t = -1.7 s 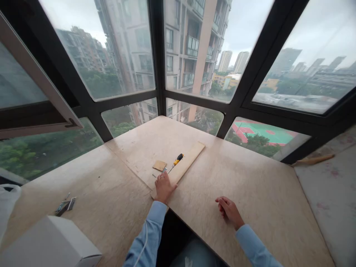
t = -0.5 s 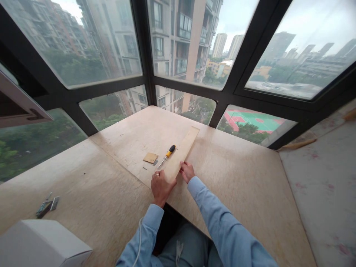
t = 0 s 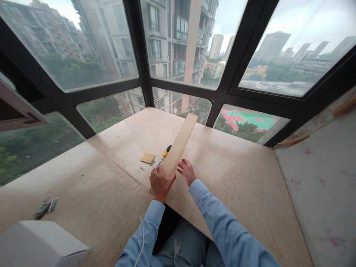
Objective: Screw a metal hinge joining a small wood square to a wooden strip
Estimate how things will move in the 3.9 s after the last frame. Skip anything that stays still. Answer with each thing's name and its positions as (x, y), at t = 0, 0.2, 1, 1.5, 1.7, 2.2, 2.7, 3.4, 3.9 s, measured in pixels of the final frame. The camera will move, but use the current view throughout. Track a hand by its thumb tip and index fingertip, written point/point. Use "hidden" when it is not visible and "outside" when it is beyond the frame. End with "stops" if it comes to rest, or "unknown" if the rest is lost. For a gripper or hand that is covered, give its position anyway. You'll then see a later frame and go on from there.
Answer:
long wooden strip: (179, 148) (179, 149) (179, 154) (175, 154) (174, 154) (173, 155) (188, 163) (279, 210) (295, 235)
left hand: (172, 173)/(162, 166) (173, 173)/(164, 167) (174, 176)/(165, 171) (174, 176)/(165, 173) (174, 177)/(165, 172) (170, 177)/(161, 172) (171, 182)/(165, 175) (191, 194)/(186, 186) (192, 197)/(186, 188)
right hand: (179, 160)/(181, 159) (179, 164)/(181, 160) (179, 159)/(181, 156) (173, 155)/(181, 151) (171, 152)/(184, 147) (173, 151)/(187, 147) (187, 150)/(197, 151) (253, 186)/(266, 185) (264, 203)/(278, 205)

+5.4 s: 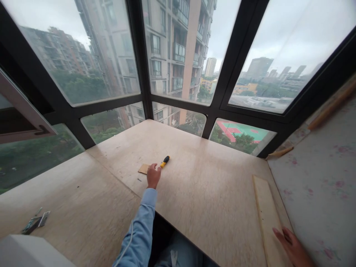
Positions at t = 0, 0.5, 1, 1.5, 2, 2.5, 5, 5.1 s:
small wood square: (144, 169) (149, 167) (149, 164) (200, 170) (235, 205) (239, 203) (235, 203) (235, 203)
metal hinge: (151, 173) (151, 173) (151, 173) (151, 173) (151, 173) (151, 173) (151, 170) (161, 169)
left hand: (158, 167)/(158, 164) (150, 172)/(144, 164) (152, 168)/(145, 162) (201, 177)/(195, 165) (236, 213)/(228, 195) (243, 209)/(230, 194) (198, 216)/(200, 218) (197, 215)/(200, 216)

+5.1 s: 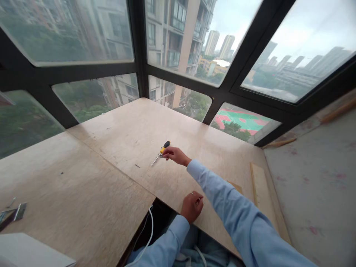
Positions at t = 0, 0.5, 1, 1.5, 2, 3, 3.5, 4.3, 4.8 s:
long wooden strip: (263, 199) (263, 199) (263, 199) (263, 199) (259, 223) (241, 214) stops
metal hinge: (162, 156) (222, 173) (265, 196) (261, 201) (240, 192) (234, 180) (238, 184) stops
left hand: (200, 200)/(202, 201) (200, 198)/(202, 199) (225, 194)/(224, 191) (266, 202)/(259, 202) (245, 195)/(236, 190) (237, 182)/(232, 178) (241, 188)/(237, 184) (239, 187)/(236, 182) (239, 185)/(235, 181)
right hand: (162, 156)/(163, 156) (225, 174)/(222, 172) (267, 197)/(264, 193) (264, 202)/(255, 193) (254, 210)/(271, 207) (236, 204)/(252, 200) (236, 191)/(239, 179) (238, 190)/(237, 181) (241, 187)/(239, 182)

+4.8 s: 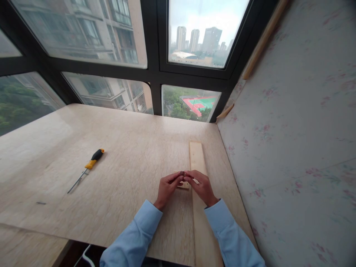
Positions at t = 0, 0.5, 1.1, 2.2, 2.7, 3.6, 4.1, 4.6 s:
metal hinge: (184, 176) (186, 174) (185, 175) (184, 177) (184, 181) (187, 182) (187, 183) (190, 180)
left hand: (184, 177)/(184, 173) (185, 181)/(186, 173) (182, 176)/(183, 172) (187, 183)/(190, 179) (190, 189)/(192, 176) (188, 181)/(187, 179) (188, 181)/(187, 181) (189, 177)/(186, 177)

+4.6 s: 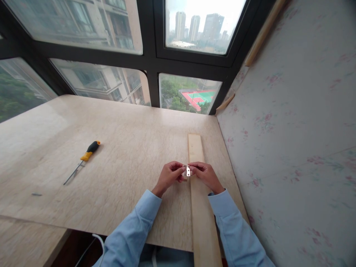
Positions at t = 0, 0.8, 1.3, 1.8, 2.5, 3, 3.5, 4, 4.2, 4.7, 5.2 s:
left hand: (187, 168)/(184, 169) (188, 169)/(190, 168) (188, 170)/(188, 167) (185, 180)/(185, 168) (188, 178)/(190, 165) (189, 177)/(190, 170) (189, 178)/(187, 170) (189, 179)/(188, 170) stops
right hand: (190, 168)/(187, 166) (191, 177)/(189, 168) (191, 175)/(189, 168) (191, 175)/(189, 168) (192, 175)/(189, 168) (192, 175)/(190, 169) (192, 175)/(190, 169) (192, 175)/(190, 169) (192, 176)/(190, 169) stops

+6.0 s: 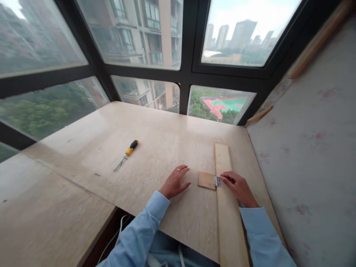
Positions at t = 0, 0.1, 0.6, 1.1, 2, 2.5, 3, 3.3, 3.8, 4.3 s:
yellow and black screwdriver: (129, 151) (129, 151) (129, 151) (129, 151) (131, 152) (160, 137) (244, 171) (251, 184) (247, 192) (251, 193)
small metal screw: hidden hidden hidden hidden hidden (116, 166) (119, 161) (120, 159) (140, 158) (201, 171)
left hand: (190, 183)/(190, 169) (182, 183)/(183, 171) (155, 180)/(159, 178) (156, 182)/(159, 179) (155, 183)/(156, 185) (154, 182)/(158, 180) (117, 161)/(119, 159) (119, 164)/(120, 161) (142, 160)/(142, 158) (201, 173)/(200, 171)
right hand: (222, 177)/(221, 177) (221, 177)/(221, 177) (205, 181)/(205, 177) (137, 166)/(137, 162) (131, 142)/(132, 146) (166, 132)/(164, 133) (251, 172)/(249, 166) (257, 181)/(253, 179) (250, 183)/(248, 179) (247, 181)/(247, 182)

